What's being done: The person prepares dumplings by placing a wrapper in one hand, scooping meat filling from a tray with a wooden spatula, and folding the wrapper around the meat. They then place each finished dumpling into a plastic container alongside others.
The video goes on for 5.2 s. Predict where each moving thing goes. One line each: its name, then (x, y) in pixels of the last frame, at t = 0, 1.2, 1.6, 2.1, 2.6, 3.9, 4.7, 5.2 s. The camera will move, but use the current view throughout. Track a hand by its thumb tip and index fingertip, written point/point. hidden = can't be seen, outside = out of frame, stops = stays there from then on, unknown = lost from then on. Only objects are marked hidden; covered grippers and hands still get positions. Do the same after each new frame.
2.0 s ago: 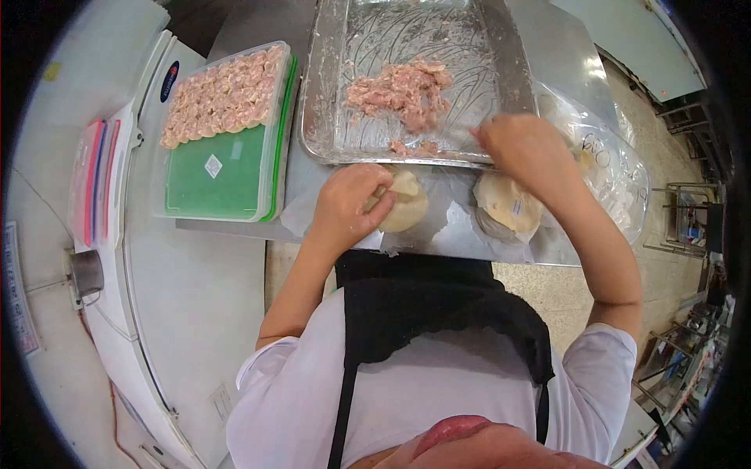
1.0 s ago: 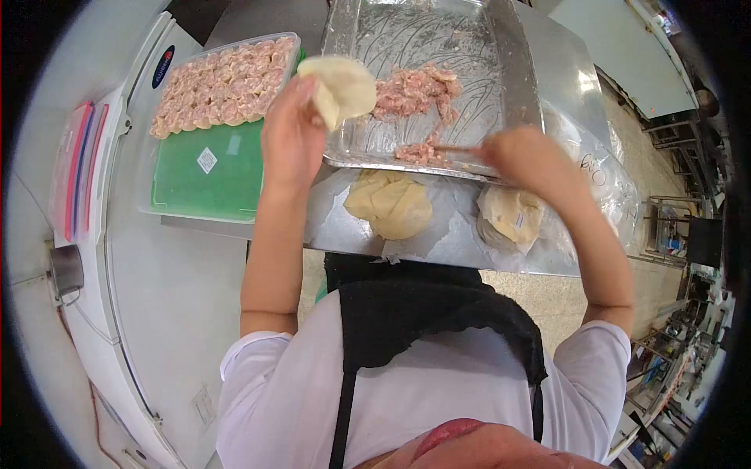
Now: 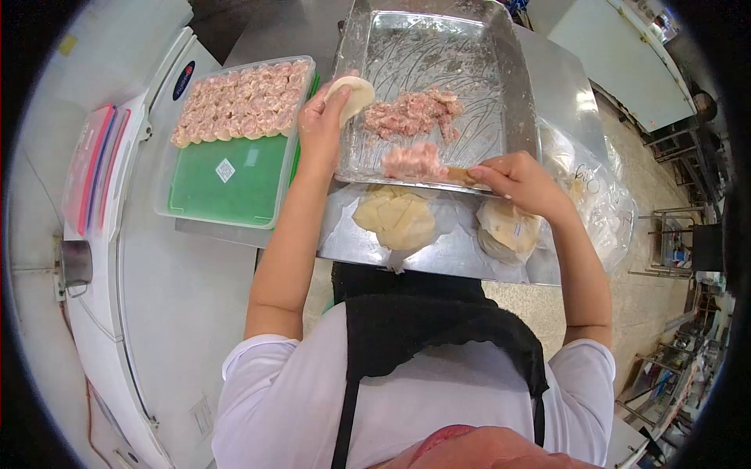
wooden spatula: (452, 174) (463, 111) (451, 141) (471, 145) (489, 130) (444, 127) (448, 134) (447, 132)
round dumpling wrapper: (351, 96) (383, 99) (391, 124) (419, 131) (399, 121) (193, 181) (272, 139) (280, 146)
left hand: (341, 85)/(349, 75) (386, 99)/(378, 60) (423, 151)/(416, 129) (454, 155)/(452, 122) (422, 141)/(412, 108) (206, 180)/(189, 167) (282, 143)/(278, 93) (260, 158)/(268, 101)
right hand: (474, 171)/(475, 179) (509, 132)/(499, 119) (505, 161)/(501, 143) (526, 175)/(518, 158) (529, 150)/(525, 143) (477, 136)/(473, 129) stops

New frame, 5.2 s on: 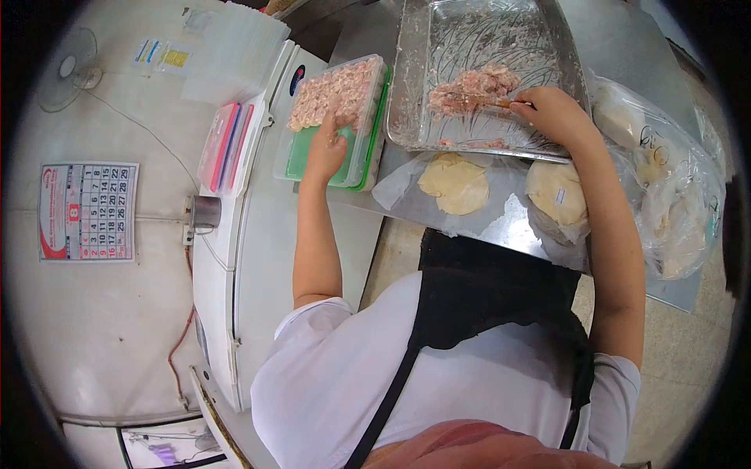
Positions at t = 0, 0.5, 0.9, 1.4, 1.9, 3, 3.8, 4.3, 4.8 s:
wooden spatula: (490, 101) (491, 90) (494, 88) (446, 94) (514, 67) (512, 54) (476, 118) (496, 70) (508, 65)
round dumpling wrapper: hidden hidden hidden (410, 180) (452, 178) (376, 71) (374, 74) (365, 73) (357, 72)
left hand: (339, 135)/(336, 94) (335, 123)/(323, 89) (350, 126)/(345, 107) (409, 158)/(424, 111) (457, 199)/(459, 179) (371, 63)/(377, 57) (372, 68)/(377, 65) (364, 67)/(372, 62) (355, 68)/(359, 61)
right hand: (516, 105)/(519, 100) (514, 95)/(521, 91) (512, 98)/(521, 90) (480, 100)/(485, 92) (542, 57)/(557, 60) (530, 58)/(542, 60) (482, 110)/(495, 107) (520, 84)/(536, 85) (523, 79)/(527, 75)

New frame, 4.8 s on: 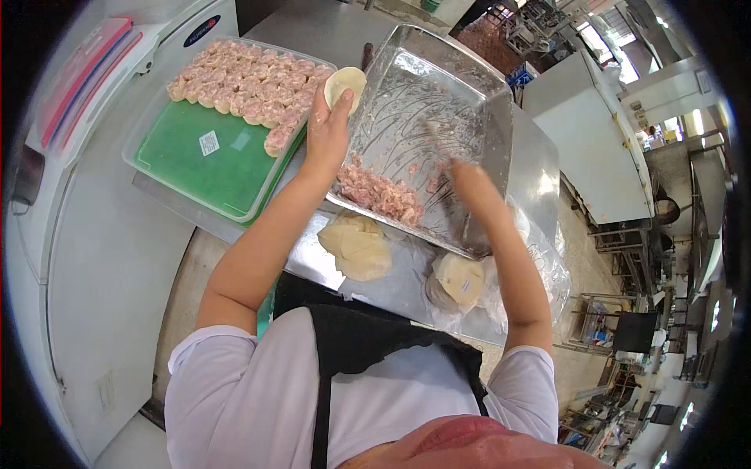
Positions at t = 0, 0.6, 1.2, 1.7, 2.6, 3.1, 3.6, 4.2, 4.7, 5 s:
wooden spatula: (444, 150) (434, 174) (474, 199) (433, 206) (405, 180) (426, 144) (389, 200) (409, 187) (405, 200) (391, 200)
round dumpling wrapper: (345, 89) (349, 94) (372, 122) (364, 108) (349, 101) (342, 96) (343, 95) (343, 97) (346, 101) (350, 103)
left hand: (347, 84)/(342, 73) (350, 90)/(350, 78) (377, 102)/(374, 102) (360, 97)/(359, 88) (337, 88)/(348, 86) (340, 84)/(345, 80) (336, 84)/(339, 75) (334, 89)/(329, 75) (337, 90)/(334, 75) (339, 90)/(336, 76)
right hand: (451, 169)/(453, 165) (458, 190)/(452, 185) (496, 211)/(498, 213) (461, 217)/(464, 220) (423, 180)/(420, 178) (456, 146)/(466, 150) (413, 199)/(414, 202) (429, 189)/(432, 185) (432, 201)/(435, 208) (408, 203)/(418, 207)

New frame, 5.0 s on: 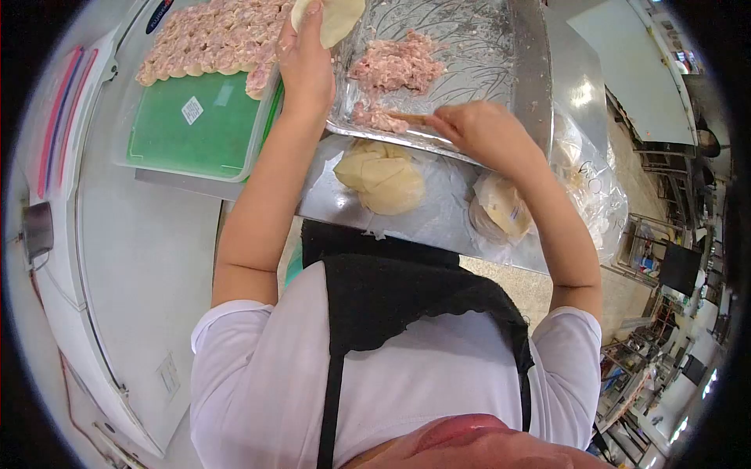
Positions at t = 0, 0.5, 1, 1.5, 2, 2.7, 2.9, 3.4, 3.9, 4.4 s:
wooden spatula: (411, 117) (434, 132) (460, 98) (417, 105) (476, 63) (450, 94) (506, 52) (460, 98) (483, 81) (548, 33)
round dumpling wrapper: (329, 15) (336, 15) (345, 18) (337, 17) (404, 44) (406, 56) (401, 29) (409, 81) (390, 49) (396, 35)
left hand: (309, 5)/outside (316, 3)/outside (327, 5)/outside (324, 8)/outside (358, 10)/(399, 5) outside/(401, 11) (381, 0)/outside (430, 106)/(431, 77) (416, 78)/(405, 32) (417, 52)/outside
right hand: (432, 118)/(446, 121) (460, 133)/(463, 140) (488, 103)/(489, 115) (436, 110)/(450, 113) (500, 88)/(476, 96) (518, 130)/(517, 110) (554, 116)/(538, 105) (499, 122)/(489, 104) (523, 114)/(522, 106) (567, 91)/(556, 77)

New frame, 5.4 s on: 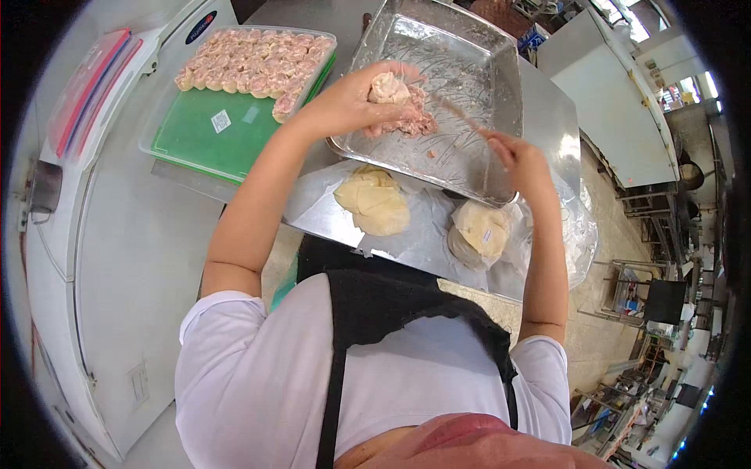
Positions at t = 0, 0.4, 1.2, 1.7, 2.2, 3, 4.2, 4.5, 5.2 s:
wooden spatula: (462, 116) (457, 120) (446, 115) (443, 126) (431, 123) (426, 165) (436, 113) (412, 106) (432, 138)
round dumpling wrapper: (388, 90) (400, 108) (206, 97) (267, 110) stops
round dumpling wrapper: hidden hidden hidden hidden (375, 203) (385, 212) (387, 99) (381, 91) (411, 138)
left hand: (408, 115)/(406, 98) (417, 131)/(414, 107) (219, 104)/(200, 74) (273, 120)/(257, 73) (316, 144)/(319, 118) (398, 214)/(397, 206) (339, 57)/(393, 64) (339, 50)/(385, 62) (425, 162)/(438, 128)
right hand: (492, 140)/(491, 134) (497, 151)/(490, 133) (475, 141)/(473, 136) (470, 145)/(470, 138) (459, 137)/(449, 121) (446, 162)/(441, 168) (469, 147)/(468, 136) (457, 136)/(452, 123) (469, 165)/(465, 152)

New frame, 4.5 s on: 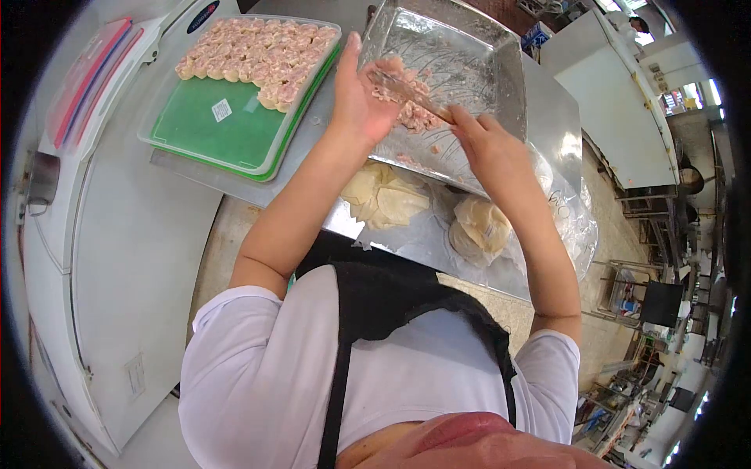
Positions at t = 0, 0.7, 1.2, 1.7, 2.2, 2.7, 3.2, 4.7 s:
wooden spatula: (417, 98) (436, 131) (465, 126) (451, 103) (448, 120) (467, 113) (444, 123) (421, 160)
round dumpling wrapper: (386, 82) (416, 127) (394, 84) (400, 94) (402, 102) (388, 97) (212, 102) (251, 92)
round dumpling wrapper: hidden hidden hidden hidden hidden hidden (393, 201) (412, 200)
left hand: (344, 40)/(390, 54) (430, 154)/(443, 121) (413, 107)/(407, 87) (421, 119)/(411, 98) (418, 132)/(418, 105) (416, 126)/(412, 86) (220, 107)/(210, 86) (409, 210)/(409, 200)
right hand: (462, 129)/(457, 116) (473, 159)/(469, 146) (500, 150)/(496, 143) (497, 138)/(498, 121) (498, 152)/(493, 137) (506, 147)/(501, 128) (471, 142)/(471, 132) (438, 158)/(443, 167)

